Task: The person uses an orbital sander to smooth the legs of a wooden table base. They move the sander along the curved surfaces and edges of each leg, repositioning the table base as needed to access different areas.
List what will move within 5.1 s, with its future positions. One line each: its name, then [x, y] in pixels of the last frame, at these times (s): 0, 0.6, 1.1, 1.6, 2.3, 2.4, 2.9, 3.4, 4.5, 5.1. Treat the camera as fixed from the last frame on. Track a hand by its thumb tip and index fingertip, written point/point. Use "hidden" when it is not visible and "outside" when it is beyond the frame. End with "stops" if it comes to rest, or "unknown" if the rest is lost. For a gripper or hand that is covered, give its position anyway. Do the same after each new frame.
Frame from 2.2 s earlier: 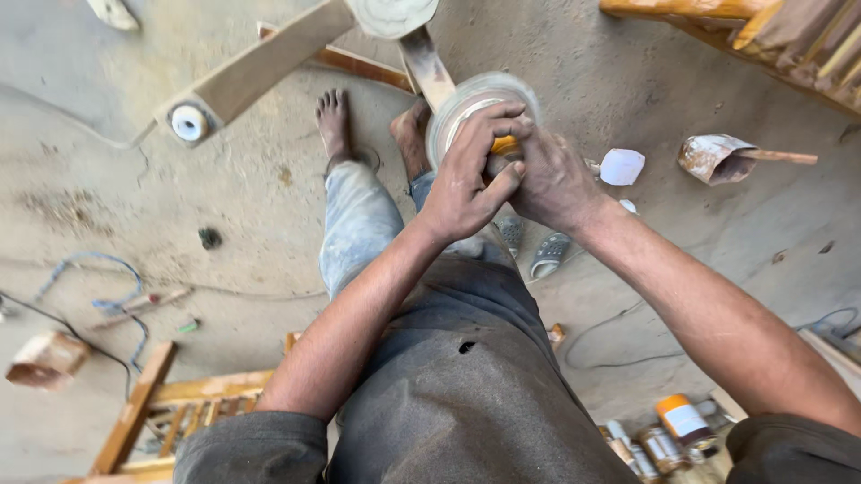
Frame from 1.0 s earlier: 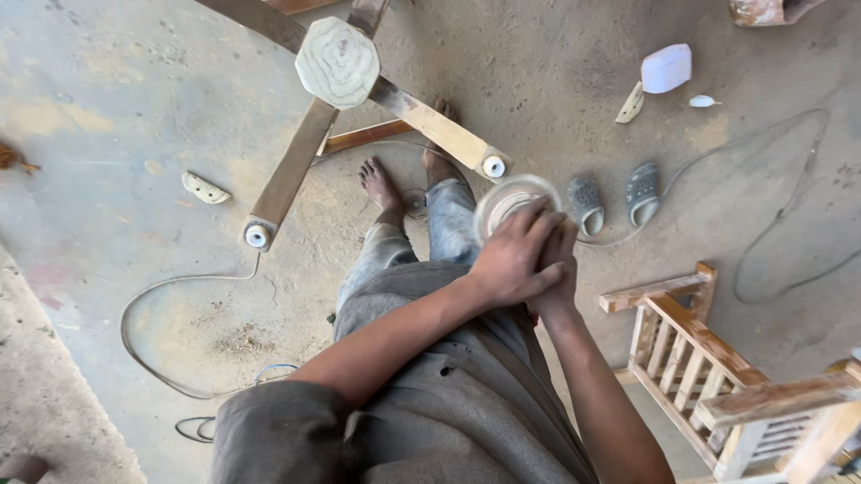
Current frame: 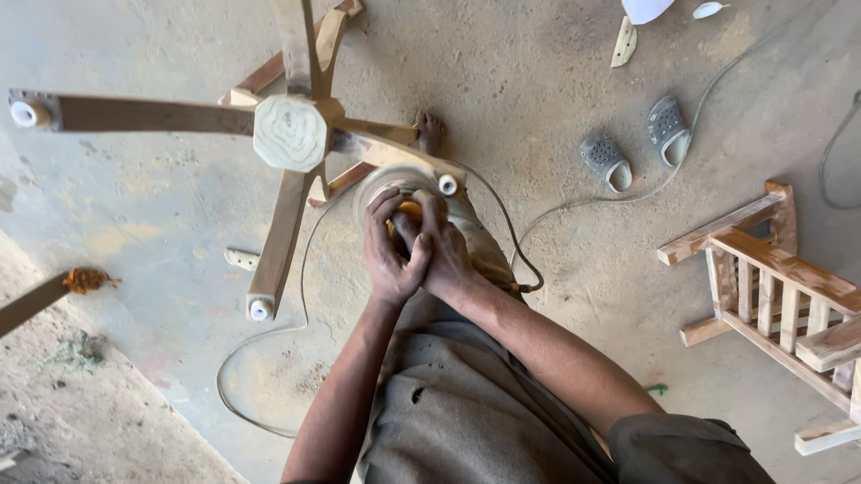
orbital sander with yellow top: [405, 210] [396, 178] [430, 235] [508, 211] [503, 219] [512, 226] [578, 192] [552, 117] [524, 164] [390, 178]
left hand: [425, 232]/[398, 198] [421, 205]/[400, 162] [446, 253]/[416, 218] [558, 271]/[527, 205] [547, 271]/[501, 201] [558, 280]/[521, 209] [449, 222]/[432, 201] [477, 216]/[435, 179] [290, 290]/[278, 288] [435, 318]/[428, 322]
right hand: [390, 243]/[398, 209] [380, 215]/[389, 175] [427, 264]/[427, 227] [500, 229]/[527, 198] [503, 234]/[515, 200] [514, 237]/[531, 202] [560, 202]/[631, 176] [523, 149]/[617, 109] [526, 185]/[506, 114] [406, 178]/[373, 194]

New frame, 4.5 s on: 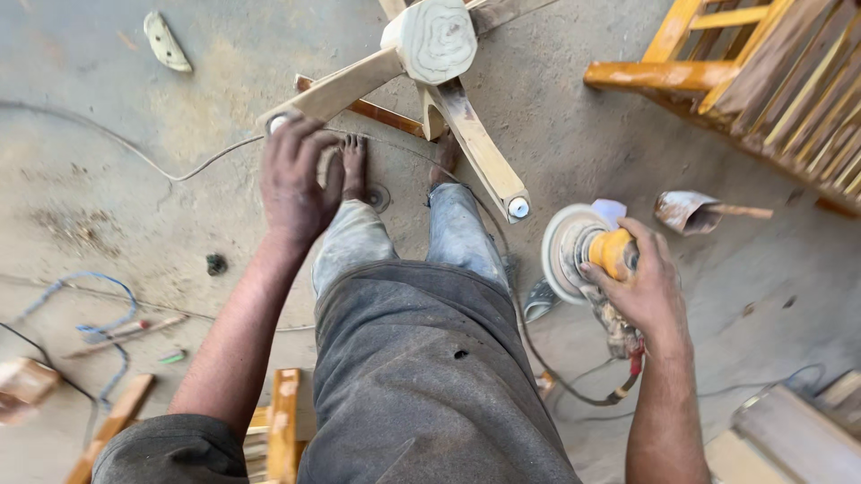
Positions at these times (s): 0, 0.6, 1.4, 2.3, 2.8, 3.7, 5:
orbital sander with yellow top: [599, 255] [484, 165] [473, 125] [553, 142] [541, 149] [502, 152] [500, 162]
left hand: [336, 153]/[331, 140] [378, 290]/[364, 287] [355, 298]/[346, 294] [375, 290]/[360, 285] [387, 289]/[370, 282] [456, 227]/[442, 214] [603, 80]/[571, 95]
right hand: [584, 268]/[623, 219] [495, 178]/[454, 159] [467, 149]/[439, 141] [560, 151]/[552, 102] [545, 159]/[544, 111] [504, 159]/[484, 124] [511, 170]/[490, 148]

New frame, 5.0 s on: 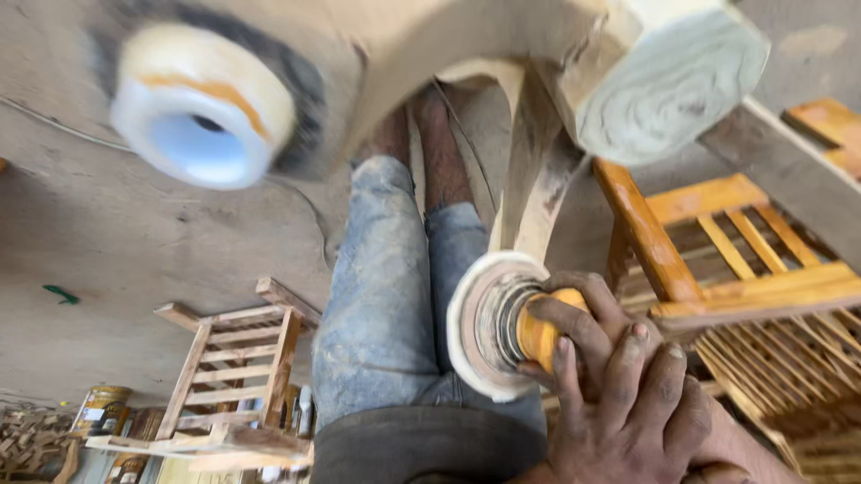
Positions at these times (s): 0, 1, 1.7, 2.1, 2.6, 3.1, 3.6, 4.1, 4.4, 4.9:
orbital sander with yellow top: [525, 327] [526, 279] [521, 278] [536, 259] [563, 267] [563, 270] [562, 268] [563, 235] [560, 270] [559, 251]
left hand: [761, 468]/[678, 368] [668, 363]/[644, 333] [611, 280]/[596, 265] [612, 273]/[604, 258] [633, 272]/[621, 264] [664, 260]/[651, 252] [650, 257]/[639, 248] [655, 226]/[639, 231] [652, 262]/[637, 257] [664, 240]/[649, 233]
right hand: [529, 355]/[529, 292] [553, 312]/[536, 280] [552, 318]/[554, 281] [554, 322]/[557, 294] [581, 300]/[586, 258] [603, 307]/[603, 274] [613, 309]/[606, 281] [591, 291]/[611, 238] [593, 301]/[608, 253] [606, 280]/[612, 235]

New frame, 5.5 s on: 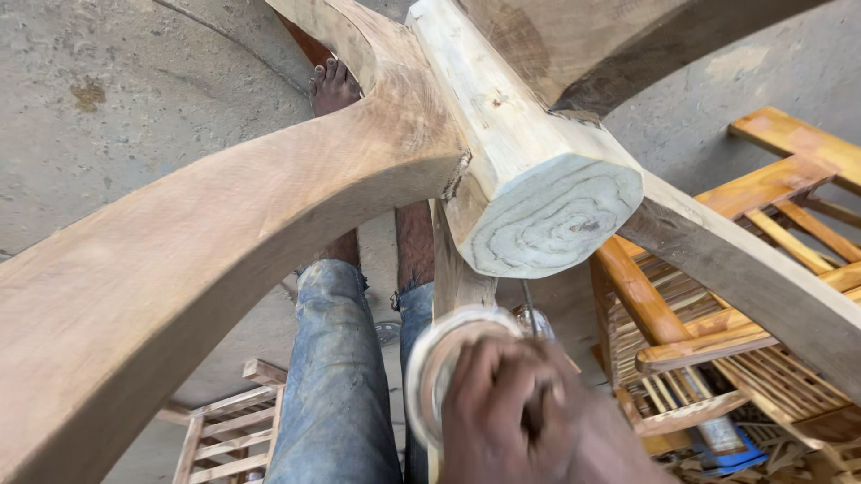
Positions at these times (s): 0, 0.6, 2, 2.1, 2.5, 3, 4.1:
orbital sander with yellow top: [482, 380] [464, 387] [529, 406] [523, 387] [534, 377] [516, 368] [509, 342]
left hand: [557, 389]/[542, 385] [534, 392]/[525, 388] [610, 412]/[600, 407] [606, 405]/[599, 394] [627, 373]/[609, 364] [606, 367]/[592, 354] [593, 363]/[592, 353]
right hand: [534, 416]/[530, 381] [503, 393]/[506, 348] [583, 387]/[585, 358] [585, 382]/[587, 351] [588, 383]/[592, 350] [581, 371]/[587, 333] [570, 380]/[578, 339]

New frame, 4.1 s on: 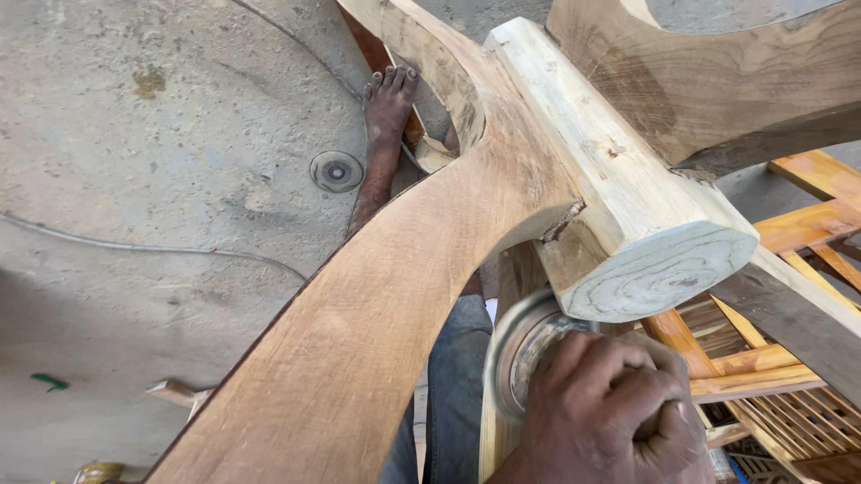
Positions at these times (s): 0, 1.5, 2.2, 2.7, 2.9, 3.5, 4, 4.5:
orbital sander with yellow top: [565, 370] [576, 362] [575, 344] [600, 337] [617, 343] [588, 366] [591, 343] [613, 353]
left hand: [664, 405]/[660, 395] outside/[598, 361] outside/[608, 343] outside/[641, 331] outside/[662, 334] outside/[630, 347] outside/[622, 348] outside/[633, 331]
right hand: [617, 411]/[627, 371] [617, 395]/[654, 352] [613, 395]/[646, 343] [655, 389]/[682, 336] [687, 406]/[702, 348] [642, 397]/[662, 350] [652, 396]/[667, 348] [651, 387]/[659, 339]

